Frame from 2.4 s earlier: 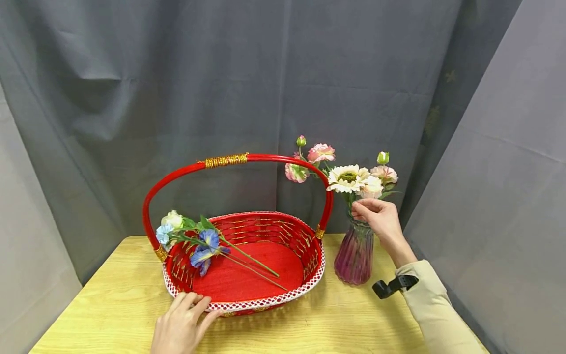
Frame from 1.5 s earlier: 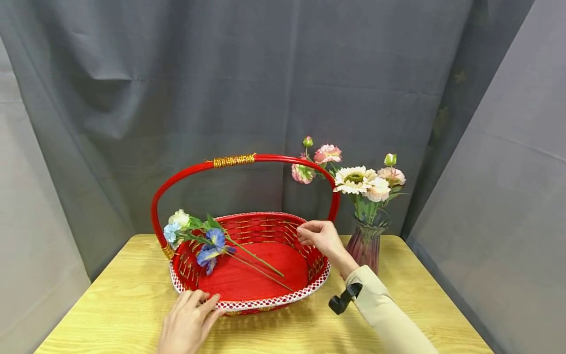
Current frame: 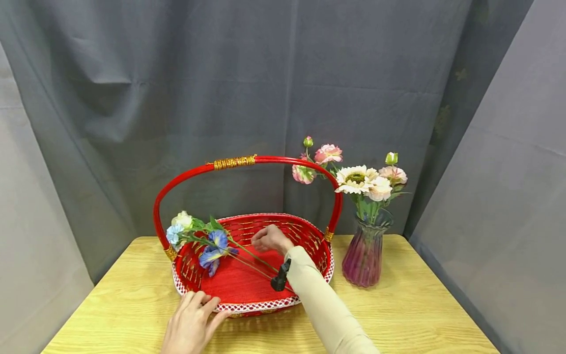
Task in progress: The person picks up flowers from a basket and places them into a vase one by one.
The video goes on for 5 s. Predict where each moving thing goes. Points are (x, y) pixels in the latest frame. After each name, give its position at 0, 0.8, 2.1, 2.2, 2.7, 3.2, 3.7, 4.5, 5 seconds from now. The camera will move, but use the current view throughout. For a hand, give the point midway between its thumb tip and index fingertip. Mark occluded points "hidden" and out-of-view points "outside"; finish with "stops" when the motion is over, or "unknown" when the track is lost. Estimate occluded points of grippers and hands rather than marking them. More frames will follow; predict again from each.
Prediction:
white rose with leafy stem: (182, 221) (182, 221) (188, 204) (190, 208) (200, 191) (197, 196) (209, 200) (248, 157) (280, 107)
right hand: (262, 241) (254, 249) (260, 225) (262, 223) (273, 226) (280, 221) (294, 226) (326, 208) (351, 178)

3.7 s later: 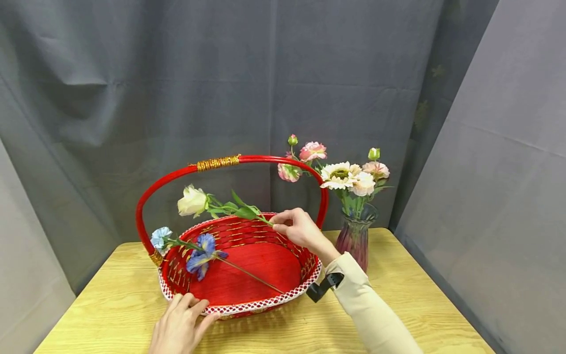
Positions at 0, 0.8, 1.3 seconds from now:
white rose with leafy stem: (193, 202) (230, 157) (260, 106)
right hand: (281, 225) (312, 206) (334, 175)

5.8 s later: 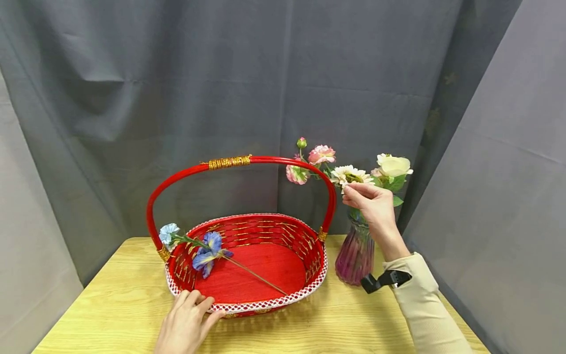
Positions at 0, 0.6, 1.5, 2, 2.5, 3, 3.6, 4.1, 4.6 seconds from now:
light blue carnation: (169, 233) (169, 233) (169, 233) (169, 233) (169, 233) (169, 233) (169, 233) (167, 234) (173, 205)
right hand: (352, 187) (319, 202) (268, 226) (253, 235) (248, 243) (240, 246) (237, 253) (237, 253) (241, 239)

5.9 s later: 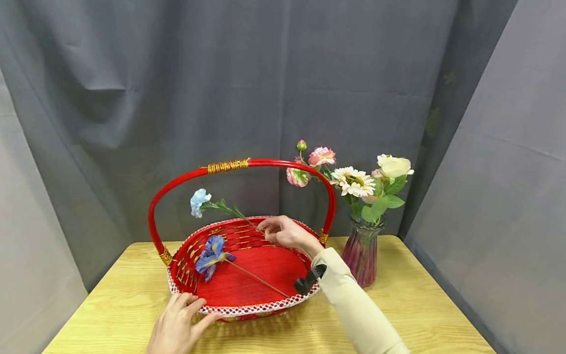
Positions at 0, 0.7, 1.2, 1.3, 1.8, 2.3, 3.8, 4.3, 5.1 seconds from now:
light blue carnation: (200, 203) (228, 185) (243, 194) (253, 188) (290, 174) (332, 142) (311, 105) (363, 108) (380, 121)
right hand: (272, 234) (297, 230) (310, 236) (314, 237) (335, 232) (356, 212) (353, 167) (371, 180) (386, 186)

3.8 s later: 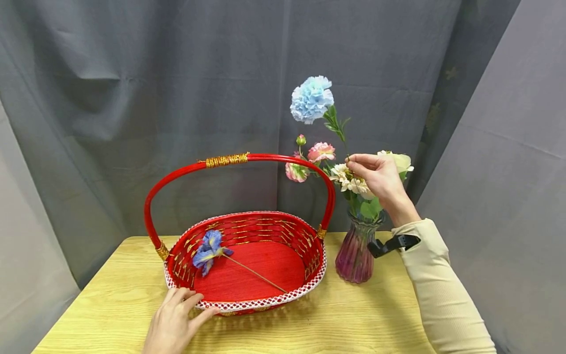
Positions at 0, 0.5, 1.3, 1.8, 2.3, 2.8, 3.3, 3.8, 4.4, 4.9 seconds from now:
light blue carnation: (312, 99) (364, 103) (381, 117) (370, 127) stops
right hand: (353, 163) (371, 176) (386, 183) (384, 187) (353, 203) (322, 220) (301, 225) (281, 231) (265, 241) (256, 245)

